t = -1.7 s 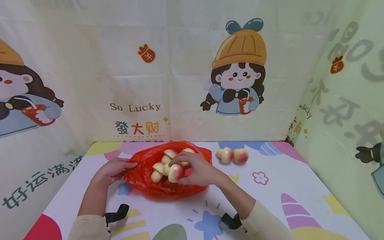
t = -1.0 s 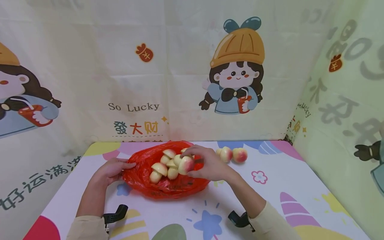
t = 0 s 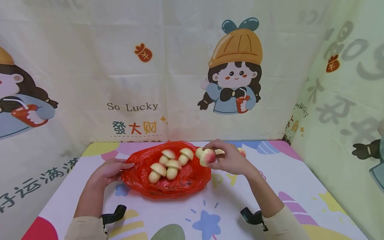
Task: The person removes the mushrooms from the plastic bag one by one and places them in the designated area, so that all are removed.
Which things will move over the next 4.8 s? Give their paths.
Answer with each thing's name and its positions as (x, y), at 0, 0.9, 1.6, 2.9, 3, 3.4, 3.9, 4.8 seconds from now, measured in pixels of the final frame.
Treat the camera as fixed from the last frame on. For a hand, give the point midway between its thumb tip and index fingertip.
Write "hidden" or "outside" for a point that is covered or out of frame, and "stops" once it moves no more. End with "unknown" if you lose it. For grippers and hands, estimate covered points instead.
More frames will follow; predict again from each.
cream mushroom with pink-tipped cap: (206, 157) (224, 155) (224, 160) (221, 166) stops
right hand: (205, 160) (223, 156) (223, 164) (220, 169) (220, 169) (221, 168) (222, 166) (214, 154)

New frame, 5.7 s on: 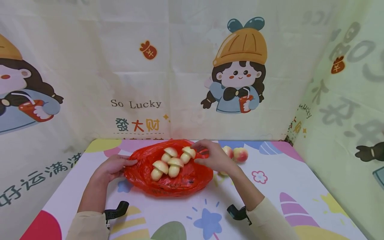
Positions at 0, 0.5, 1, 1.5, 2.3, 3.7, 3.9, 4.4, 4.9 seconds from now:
cream mushroom with pink-tipped cap: (175, 167) (175, 167) (175, 167) (173, 167) (173, 167) (180, 164) (182, 164) (190, 160) (200, 157)
right hand: (192, 156) (180, 160) (173, 164) (170, 167) (170, 169) (177, 166) (180, 165) (189, 161) (199, 158)

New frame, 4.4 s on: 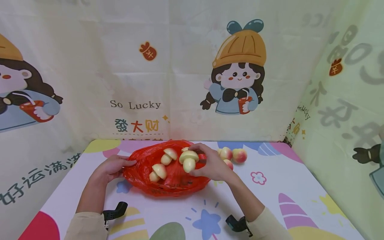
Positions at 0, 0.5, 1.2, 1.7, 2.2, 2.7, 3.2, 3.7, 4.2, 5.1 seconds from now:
cream mushroom with pink-tipped cap: (189, 161) (199, 157) (212, 154) (224, 151) (234, 154) (240, 159) (242, 164) (241, 167) (240, 169) (239, 171)
right hand: (188, 162) (198, 159) (210, 155) (223, 153) (233, 156) (239, 161) (241, 167) (239, 169) stops

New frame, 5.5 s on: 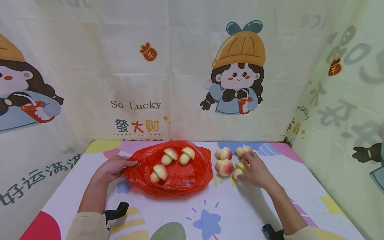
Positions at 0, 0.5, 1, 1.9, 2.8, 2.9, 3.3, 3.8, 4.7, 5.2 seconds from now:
right hand: (239, 171) (236, 165) (227, 158) (206, 157) (187, 163) (184, 164) (174, 166) (162, 170) (154, 175) (154, 179)

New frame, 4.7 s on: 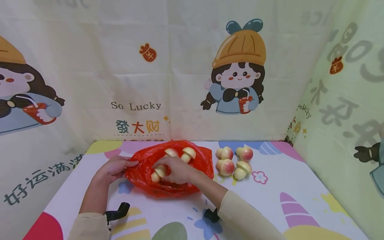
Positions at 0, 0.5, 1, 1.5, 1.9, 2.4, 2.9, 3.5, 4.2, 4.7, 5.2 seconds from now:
cream mushroom with pink-tipped cap: (158, 174) (159, 175) (159, 175) (161, 174) (163, 172) (163, 171) (166, 170) (174, 168) (186, 166) (198, 166) (210, 168)
right hand: (155, 176) (154, 180) (155, 180) (157, 178) (158, 176) (160, 174) (163, 173) (171, 171) (183, 169) (197, 168) (210, 171)

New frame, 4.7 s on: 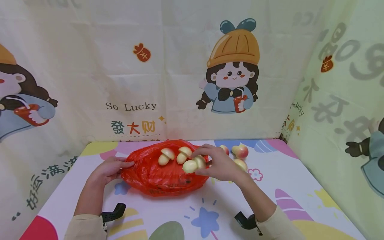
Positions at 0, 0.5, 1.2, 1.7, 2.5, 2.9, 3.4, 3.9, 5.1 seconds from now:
cream mushroom with pink-tipped cap: (194, 165) (206, 166) (221, 173) (222, 176) (223, 180) stops
right hand: (193, 167) (206, 170) (220, 176) (220, 178) (222, 182) (222, 181) (223, 181) (222, 177) (197, 158)

